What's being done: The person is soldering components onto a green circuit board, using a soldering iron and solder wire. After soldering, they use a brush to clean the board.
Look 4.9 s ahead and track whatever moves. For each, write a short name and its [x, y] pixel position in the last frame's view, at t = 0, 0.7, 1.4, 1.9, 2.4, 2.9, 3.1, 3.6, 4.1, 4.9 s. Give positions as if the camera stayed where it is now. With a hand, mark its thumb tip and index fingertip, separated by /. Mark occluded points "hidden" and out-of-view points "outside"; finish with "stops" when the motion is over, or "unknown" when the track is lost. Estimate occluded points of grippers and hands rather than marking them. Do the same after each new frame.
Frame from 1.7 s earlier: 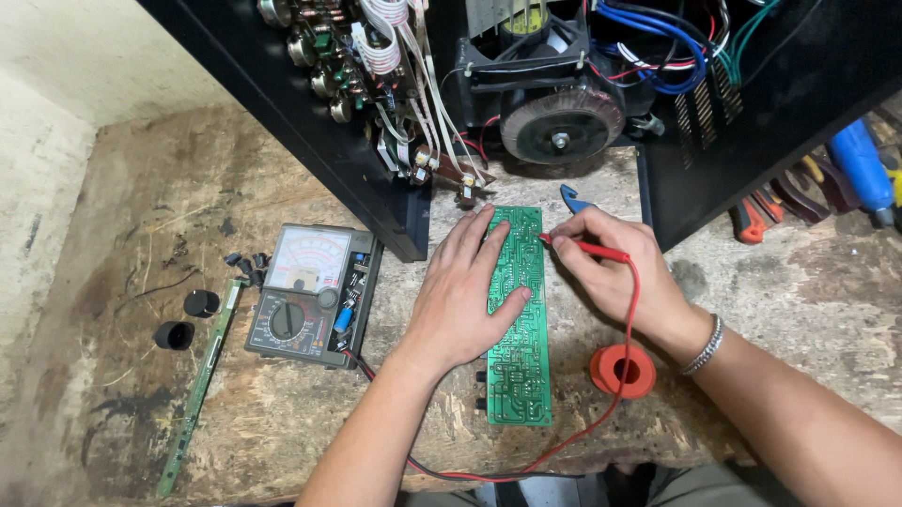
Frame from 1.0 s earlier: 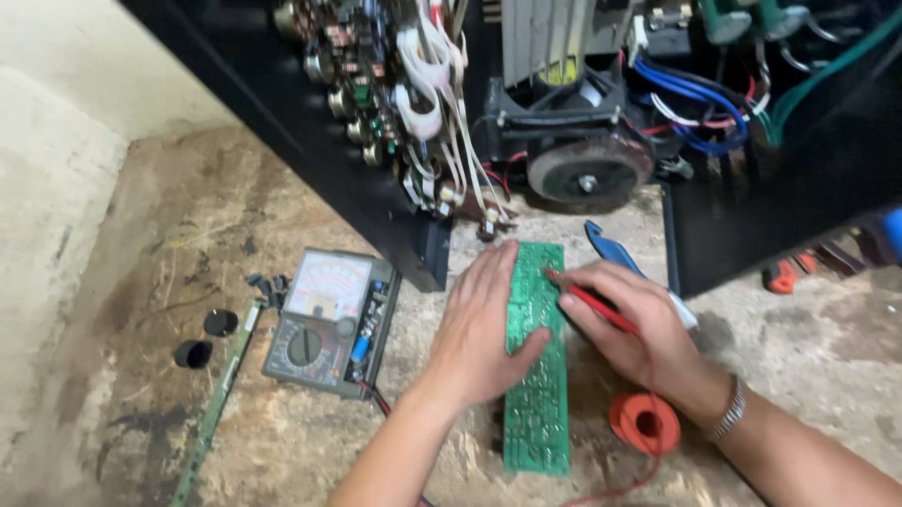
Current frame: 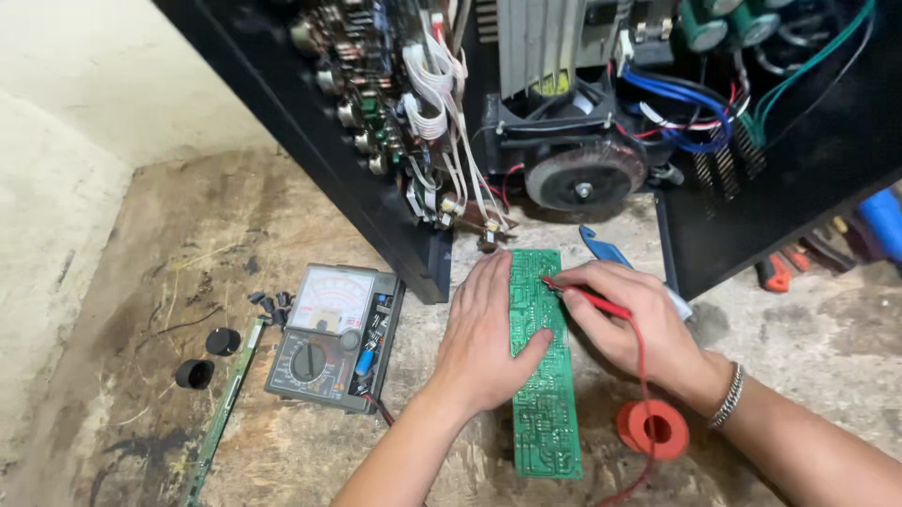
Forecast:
green circuit board: [543, 363] [543, 360] [530, 363] [500, 380] stops
red multimeter probe: [588, 297] [596, 270] [616, 277] [615, 265] [615, 274] stops
orange solder wire spool: [653, 428] [653, 428] [653, 428] [653, 428] [643, 431] [651, 395] [670, 390] [571, 345] [541, 335] [500, 304]
left hand: [545, 331]/[506, 256] [550, 327]/[507, 251] [543, 339]/[513, 253] [518, 365]/[533, 277] [517, 366]/[527, 276] [517, 367]/[526, 280] [515, 368]/[525, 281] [573, 381]/[557, 287] [557, 365]/[546, 294] [524, 319]/[507, 295]
right hand: [563, 287]/[552, 279] [577, 260]/[565, 258] [593, 262]/[587, 272] [632, 288]/[599, 248] [617, 461]/[621, 387] [638, 418]/[623, 363] [706, 438]/[672, 372] [578, 367]/[573, 305] [582, 337]/[571, 282] unknown

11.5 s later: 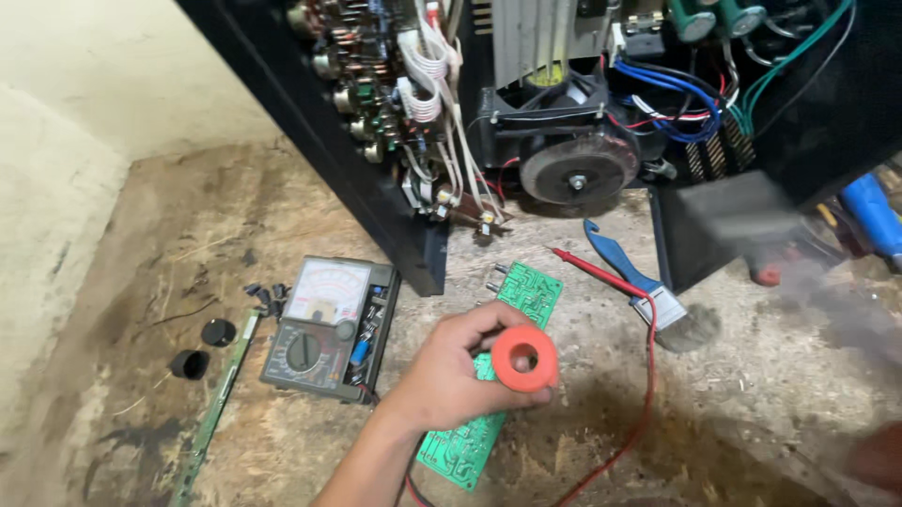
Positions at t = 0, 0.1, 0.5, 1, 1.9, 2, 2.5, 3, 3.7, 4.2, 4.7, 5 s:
orange solder wire spool: [523, 359] [531, 374] [532, 364] [479, 284] [486, 295] [485, 295] [488, 295] [490, 296] stops
orange-handled soldering iron: hidden [729, 377] [621, 360] [743, 322] [701, 334] [700, 334] [701, 333] [701, 333] [699, 335] [696, 340] stops
left hand: [547, 403]/[532, 346] [554, 412]/[542, 361] [564, 405]/[542, 348] [497, 296]/[482, 273] [505, 300]/[495, 283] [506, 301]/[494, 283] [507, 303]/[498, 283] [513, 305]/[496, 286] stops

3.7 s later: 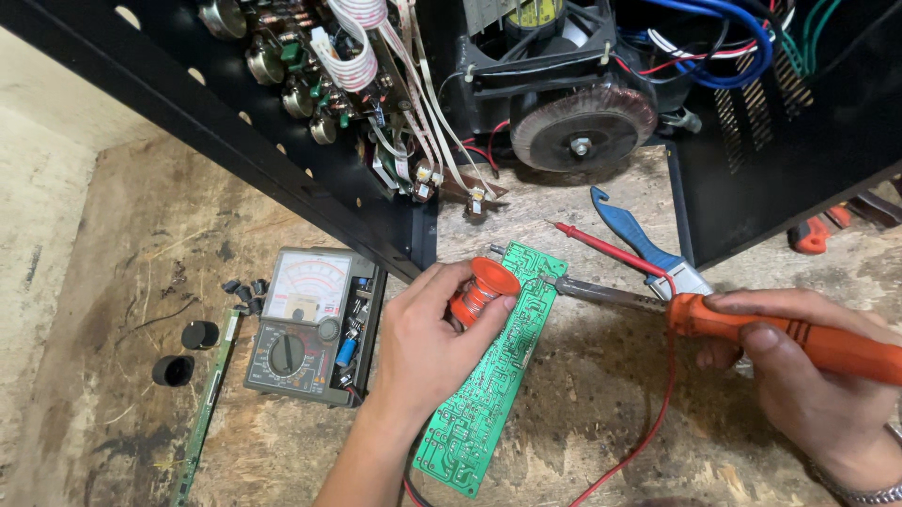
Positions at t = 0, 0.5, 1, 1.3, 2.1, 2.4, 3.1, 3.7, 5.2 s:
orange solder wire spool: [483, 292] [485, 290] [486, 291] [488, 290] [490, 290] [491, 289] [490, 291] [497, 293] [502, 294]
orange-handled soldering iron: [726, 321] [723, 329] [721, 339] [721, 335] [719, 341] [718, 341] [723, 343] stops
left hand: [507, 298]/[490, 275] [507, 300]/[490, 275] [511, 301]/[491, 276] [512, 302]/[489, 273] [514, 302]/[491, 273] [514, 300]/[491, 274] [512, 300]/[492, 273] [520, 304]/[497, 279] [525, 306]/[499, 279]
right hand: [753, 325]/[729, 300] [740, 332]/[723, 305] [734, 348]/[716, 321] [744, 347]/[715, 316] [730, 353]/[714, 325] [728, 363]/[714, 321] [747, 360]/[723, 324] [753, 351]/[732, 324] [747, 355]/[725, 323]

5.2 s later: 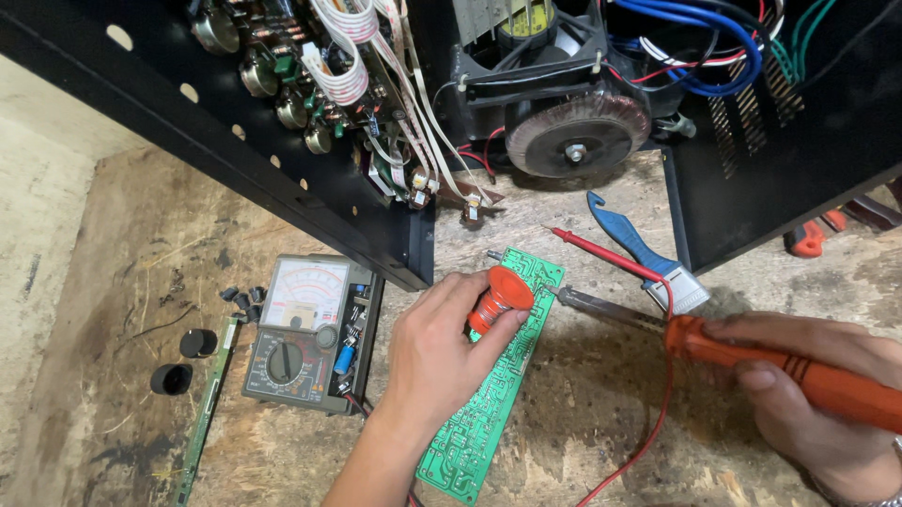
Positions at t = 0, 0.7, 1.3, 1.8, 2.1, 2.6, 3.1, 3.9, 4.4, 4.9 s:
orange solder wire spool: [499, 300] [503, 301] [501, 300] [499, 300] [503, 297] [516, 296] [517, 294] [491, 294] [496, 307] [539, 382]
orange-handled soldering iron: [724, 348] [724, 347] [730, 347] [728, 346] [728, 345] [732, 345] [729, 347] outside [803, 383] [650, 404]
left hand: [522, 312]/[496, 285] [525, 312]/[499, 285] [522, 310]/[499, 286] [519, 310]/[496, 285] [520, 312]/[500, 277] [534, 312]/[513, 280] [534, 308]/[513, 277] [513, 307]/[488, 279] [517, 314]/[497, 287] [553, 430]/[547, 366]
right hand: [744, 360]/[722, 328] [741, 360]/[723, 328] [757, 361]/[730, 326] [751, 353]/[730, 324] [751, 354]/[723, 323] [746, 349]/[727, 324] [738, 352]/[723, 324] [889, 362]/[860, 360] unknown

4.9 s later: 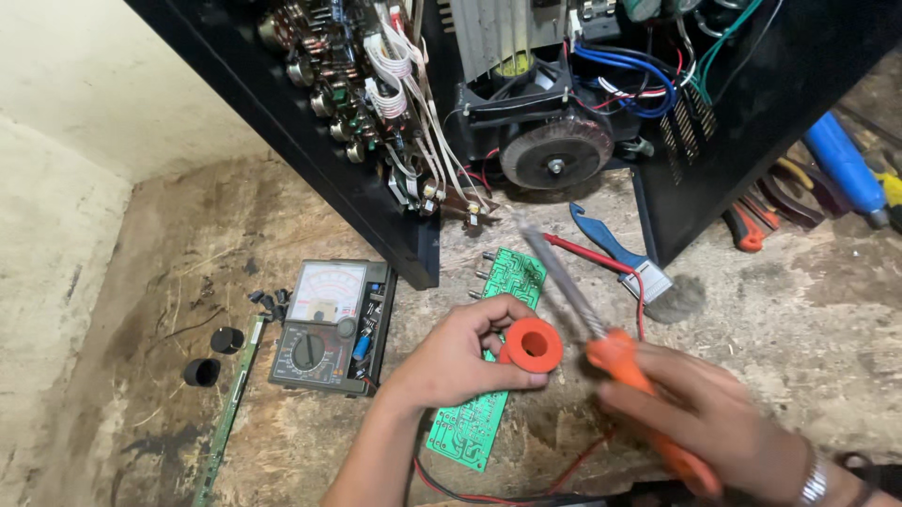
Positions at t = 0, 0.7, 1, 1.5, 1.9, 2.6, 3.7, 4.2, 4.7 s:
orange solder wire spool: [530, 346] [526, 342] [473, 277] [471, 289] [477, 294] [479, 295] [484, 294] stops
orange-handled soldering iron: [626, 372] [613, 343] [656, 338] [698, 346] [695, 349] [687, 351] stops
left hand: [542, 384]/[536, 334] [540, 379]/[530, 323] [497, 298]/[492, 272] [486, 299]/[482, 281] [491, 305]/[487, 280] [493, 305]/[489, 285] [498, 304]/[492, 281] stops
right hand: [641, 419]/[608, 381] [612, 391]/[598, 353] [634, 376]/[632, 346] [713, 337]/[697, 323] [710, 343]/[696, 330] [691, 344]/[679, 333] [692, 342]/[681, 326] stops

